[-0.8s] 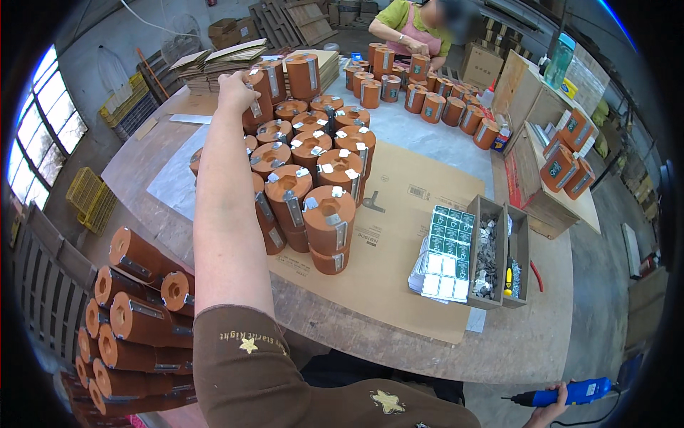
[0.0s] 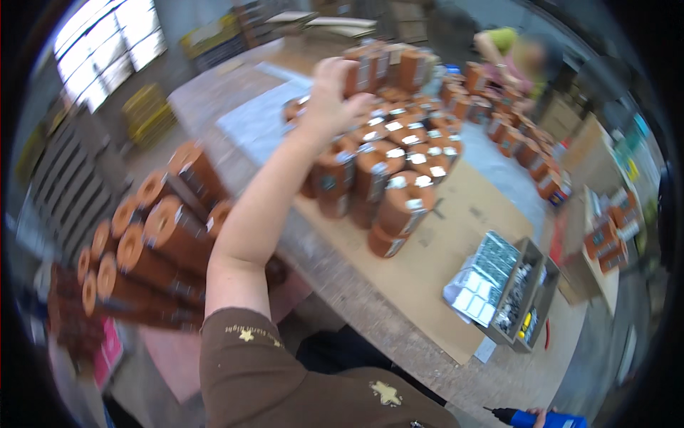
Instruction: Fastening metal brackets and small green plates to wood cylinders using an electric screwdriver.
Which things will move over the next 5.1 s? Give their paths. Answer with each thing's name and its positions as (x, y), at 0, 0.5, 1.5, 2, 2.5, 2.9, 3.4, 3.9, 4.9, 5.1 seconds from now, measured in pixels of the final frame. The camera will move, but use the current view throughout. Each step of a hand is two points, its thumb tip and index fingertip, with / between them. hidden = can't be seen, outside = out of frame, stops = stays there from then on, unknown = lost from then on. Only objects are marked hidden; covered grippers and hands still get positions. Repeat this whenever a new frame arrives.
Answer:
brown wood cylinder with metal brackets: (176, 231) (183, 223) (247, 260) (445, 386) (463, 371) (464, 373) stops
blue electric screwdriver: (543, 421) (548, 398) (537, 401) (521, 381) (518, 373) (529, 381) stops
sheet of green labels: (486, 278) (486, 278) (486, 278) (486, 278) (486, 278) (486, 278) (481, 285) (482, 295) (495, 292) (487, 287)
small green label: hidden hidden hidden hidden hidden hidden (492, 290) (493, 302) (498, 304) (507, 297)
left hand: (365, 98)/(354, 65) (194, 253)/(175, 246) (254, 285)/(239, 267) (444, 388)/(450, 365) (468, 364)/(467, 347) (465, 361)/(468, 334) (472, 301)/(470, 296) (479, 304)/(482, 292) (485, 307)/(489, 293) (478, 301)/(481, 286)
right hand: (542, 410)/(553, 408) (560, 388)/(563, 379) (534, 391)/(533, 392) (520, 368)/(523, 370) (520, 366)/(526, 368) (530, 327)/(533, 321) (486, 301)/(495, 293) (487, 309)/(493, 302) (505, 310)/(508, 305) (515, 303)/(513, 300)

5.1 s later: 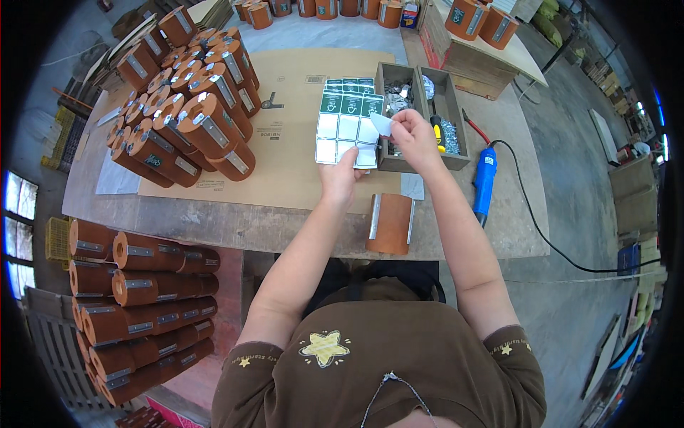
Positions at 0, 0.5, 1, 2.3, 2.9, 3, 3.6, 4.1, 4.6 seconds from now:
small green label: (381, 124) (408, 118) (395, 196) (394, 221) (393, 223) (393, 223) (392, 224) (391, 240) hidden
left hand: (354, 148)/(349, 133) (354, 155)/(355, 161) (388, 199)/(387, 205) (388, 224)/(372, 200) unknown
right hand: (393, 123)/(391, 122) (419, 128)/(416, 125) (407, 205)/(410, 194) (396, 219)/(403, 220) (400, 218)/(415, 218) (403, 215)/(423, 213) (394, 217)/(406, 198) (404, 218)/(411, 198) (392, 257)/(406, 213)

